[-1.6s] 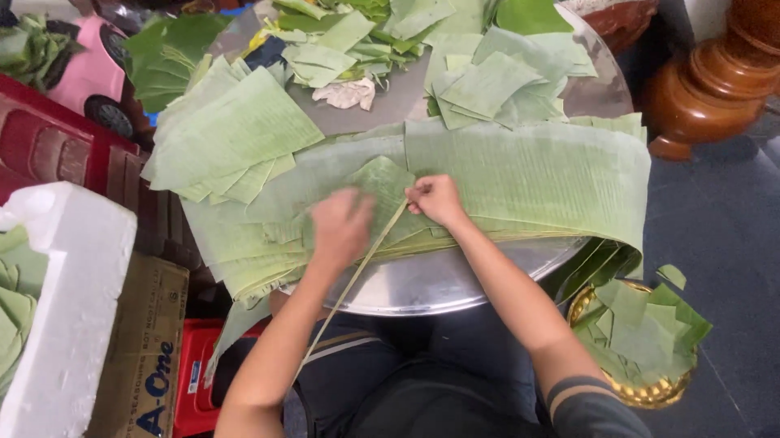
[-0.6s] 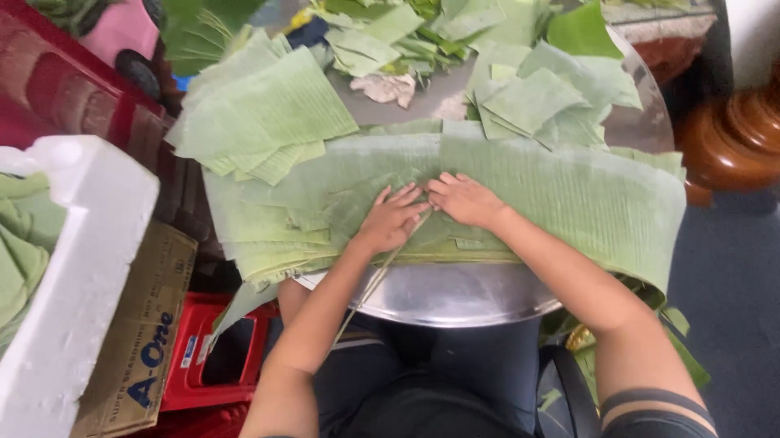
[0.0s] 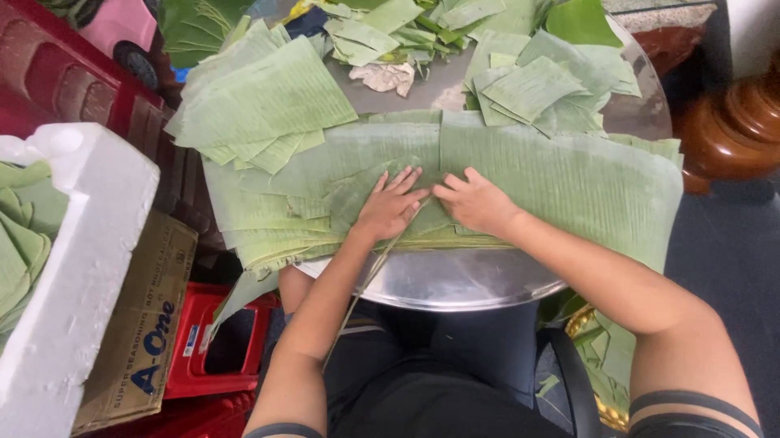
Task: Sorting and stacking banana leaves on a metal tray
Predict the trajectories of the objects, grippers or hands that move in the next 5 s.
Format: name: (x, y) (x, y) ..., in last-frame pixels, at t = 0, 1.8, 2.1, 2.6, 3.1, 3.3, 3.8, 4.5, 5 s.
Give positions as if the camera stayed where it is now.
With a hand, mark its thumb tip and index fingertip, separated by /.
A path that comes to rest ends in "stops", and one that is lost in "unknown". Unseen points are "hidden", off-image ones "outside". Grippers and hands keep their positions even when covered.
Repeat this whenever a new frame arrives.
small stack of banana leaf pieces: (378, 201) (374, 185) (380, 194) (374, 222) (375, 222) (382, 225) (540, 68) (584, 67) (584, 67)
large banana leaf sheet: (558, 189) (558, 189) (558, 189) (558, 189) (558, 189) (558, 189) (558, 189) (562, 192) (505, 198)
left hand: (419, 203)/(431, 191) (413, 210)/(414, 185) (348, 195)/(313, 181) (340, 220)/(318, 195) (329, 230)/(327, 225) (325, 236)/(328, 244) (355, 233)/(347, 217) (456, 183)/(461, 156) (356, 204)/(355, 185)
right hand: (450, 204)/(452, 200) (726, 328)/(740, 319) (539, 220)/(541, 206) (401, 208)/(415, 162) (401, 216)/(396, 176) (407, 222)/(393, 199) (580, 73)/(584, 79) (481, 255)/(473, 239) (485, 225)/(487, 230)

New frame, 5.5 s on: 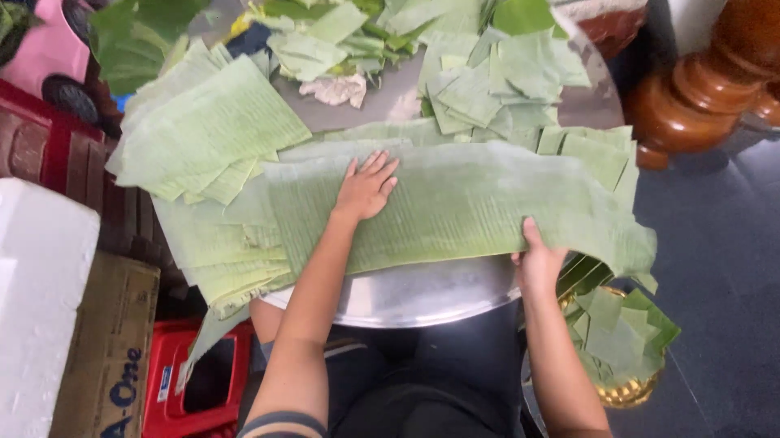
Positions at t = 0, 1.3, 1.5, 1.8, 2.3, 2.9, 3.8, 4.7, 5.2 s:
large banana leaf sheet: (451, 204) (615, 248) (691, 302) (625, 205) (378, 161) (377, 181) (371, 177) (357, 189) (366, 192)
small torn banana leaf piece: hidden hidden hidden hidden hidden hidden (530, 168) (588, 298) (762, 309)
left hand: (395, 180)/(399, 163) (428, 195)/(438, 173) (427, 214)/(435, 185) (406, 241)/(416, 229) (324, 221)/(269, 191) (386, 211)/(383, 190) (404, 217)/(406, 193) (393, 197)/(387, 175) (397, 222)/(389, 196)
right hand: (529, 216)/(539, 220) (672, 298)/(672, 292) (766, 361)/(745, 306) (672, 303)/(656, 317) (430, 212)/(439, 182) (451, 193)/(458, 194) (520, 213)/(505, 222) (571, 345)/(547, 347) outside

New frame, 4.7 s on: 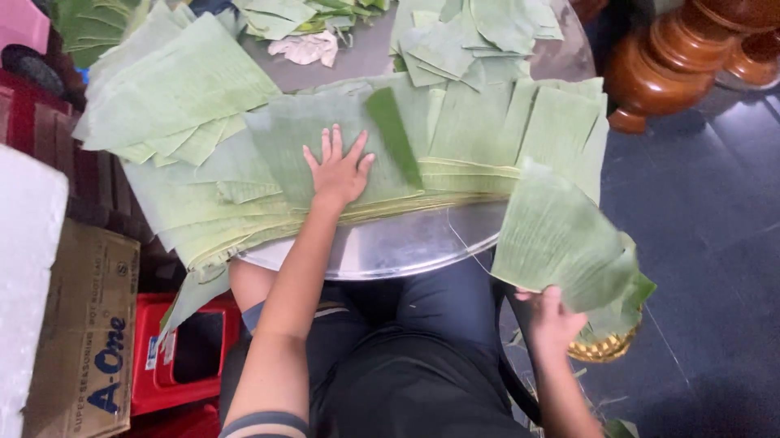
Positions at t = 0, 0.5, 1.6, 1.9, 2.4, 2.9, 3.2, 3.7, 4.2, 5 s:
small torn banana leaf piece: (563, 241) (725, 241) (324, 175) (328, 178) (324, 187) (317, 186) (332, 183) (341, 195) (353, 173) (353, 148)
left hand: (371, 153)/(365, 133) (376, 175)/(367, 151) (356, 174)/(354, 158) (379, 177)/(382, 162) (393, 185)/(404, 163) (380, 209)/(376, 186) (377, 214)/(379, 210) (377, 240)/(380, 238) (359, 229)/(361, 225) (352, 188)/(344, 191)
right hand: (548, 286)/(525, 291) (741, 271)/(752, 268) (333, 226)/(336, 241) (341, 220)/(336, 236) (397, 231)/(389, 228) (666, 298)/(674, 322) (561, 250)/(558, 238) (379, 214)/(374, 218) (372, 205)/(367, 202) (351, 173)/(338, 160)

